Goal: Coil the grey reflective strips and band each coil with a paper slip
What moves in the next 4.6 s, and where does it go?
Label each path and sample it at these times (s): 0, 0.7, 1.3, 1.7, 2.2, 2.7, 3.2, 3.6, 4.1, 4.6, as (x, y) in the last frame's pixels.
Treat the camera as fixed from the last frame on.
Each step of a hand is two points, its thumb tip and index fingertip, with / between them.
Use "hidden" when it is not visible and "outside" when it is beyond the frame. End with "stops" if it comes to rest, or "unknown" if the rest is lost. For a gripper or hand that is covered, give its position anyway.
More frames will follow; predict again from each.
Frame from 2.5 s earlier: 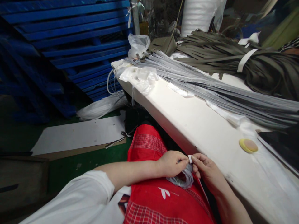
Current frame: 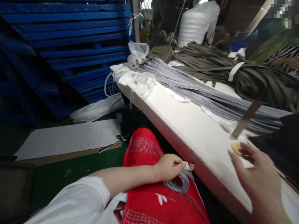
grey reflective strip coil: (178, 180) (177, 179) (176, 177) (176, 176) (179, 181) (180, 184) (180, 180) (180, 179) (181, 179) (195, 175)
white and brown paper slip: (188, 166) (191, 168) (192, 173) (183, 171) (184, 171) (188, 172) (186, 166) (186, 166) (184, 169) (199, 171)
left hand: (185, 165)/(182, 172) (185, 163)/(184, 168) (183, 160)/(182, 168) (182, 159)/(180, 167) (184, 166)/(179, 175) (186, 171)/(184, 179) (185, 166)/(185, 172) (184, 167)/(185, 169) (187, 175)/(183, 165) (201, 169)/(199, 168)

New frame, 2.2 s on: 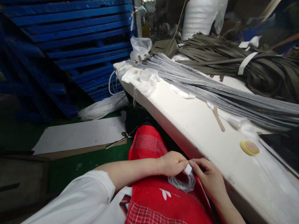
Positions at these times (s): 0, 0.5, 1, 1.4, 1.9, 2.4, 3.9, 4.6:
grey reflective strip coil: (183, 179) (184, 181) (184, 178) (184, 177) (185, 176) (199, 173) (206, 168) (202, 163)
white and brown paper slip: (188, 169) (192, 170) (190, 164) (190, 164) (188, 167) (203, 169) (210, 170) (203, 163)
left hand: (188, 163)/(183, 172) (191, 168)/(188, 176) (189, 163)/(189, 170) (188, 164)/(189, 166) (191, 172)/(187, 163) (206, 167)/(204, 166) (211, 169)/(211, 164) (203, 162)/(204, 158)
right hand: (190, 162)/(190, 165) (189, 163)/(185, 167) (190, 159)/(187, 160) (193, 158)/(188, 161) (189, 166)/(191, 170) (231, 189)/(225, 173) (240, 184)/(232, 186) (206, 168)/(204, 179)

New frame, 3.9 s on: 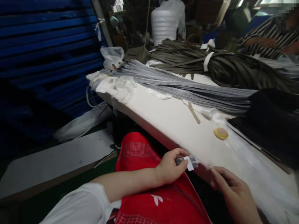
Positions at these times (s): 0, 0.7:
grey reflective strip coil: (186, 162) (181, 159)
white and brown paper slip: (189, 164) (183, 158)
left hand: (189, 162)/(189, 158) (182, 158)/(183, 153)
right hand: (213, 170)/(209, 173) (185, 163)/(186, 174)

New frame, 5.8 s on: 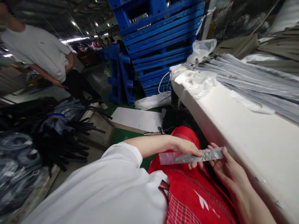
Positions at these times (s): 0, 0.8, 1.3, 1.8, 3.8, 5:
grey reflective strip coil: (192, 156) (200, 160) (200, 162) (206, 153) (243, 161) (234, 147)
left hand: (203, 157)/(201, 167) (208, 158)/(203, 169) (212, 158)/(200, 170) (211, 162)/(215, 165) (243, 141)/(237, 171) (259, 172)/(226, 157)
right hand: (219, 148)/(212, 143) (215, 149)/(212, 145) (214, 153)/(211, 149) (216, 161)/(220, 155) unknown

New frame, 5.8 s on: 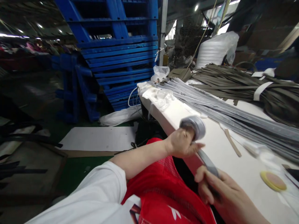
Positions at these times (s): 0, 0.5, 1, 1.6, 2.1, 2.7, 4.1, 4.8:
grey reflective strip coil: (193, 129) (192, 163) (187, 189) (186, 182) (191, 192) (188, 195) (191, 196) (192, 198)
white and brown paper slip: (232, 142) (232, 142) (232, 142) (230, 135) (220, 153) (199, 190) (200, 176) (199, 186)
left hand: (208, 143)/(201, 138) (197, 144)/(195, 171) (196, 171)/(201, 176) (195, 170)/(196, 179) (196, 170)/(201, 182) (194, 176)/(198, 183) (199, 177)/(196, 179) (202, 198)/(195, 187)
right hand: (202, 171)/(192, 182) (206, 161)/(196, 163) (189, 182)/(189, 188) (234, 140)/(232, 143) unknown

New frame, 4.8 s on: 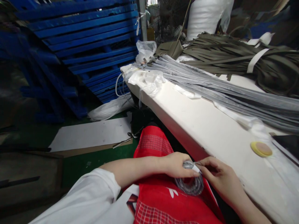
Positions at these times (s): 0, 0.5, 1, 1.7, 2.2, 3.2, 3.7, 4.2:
grey reflective strip coil: (190, 179) (208, 173) (212, 173) (245, 174) (234, 169) (253, 169) outside hidden
white and brown paper slip: (196, 168) (233, 174) (237, 178) (285, 187) (253, 175) outside hidden hidden
left hand: (200, 178)/(192, 168) (220, 172)/(210, 169) (217, 167)/(207, 167) (255, 179)/(244, 171) (233, 168)/(233, 165) unknown
right hand: (198, 166)/(197, 167) (269, 201)/(261, 186) outside outside/(289, 217) (240, 175)/(235, 187) (245, 181)/(237, 168) outside unknown

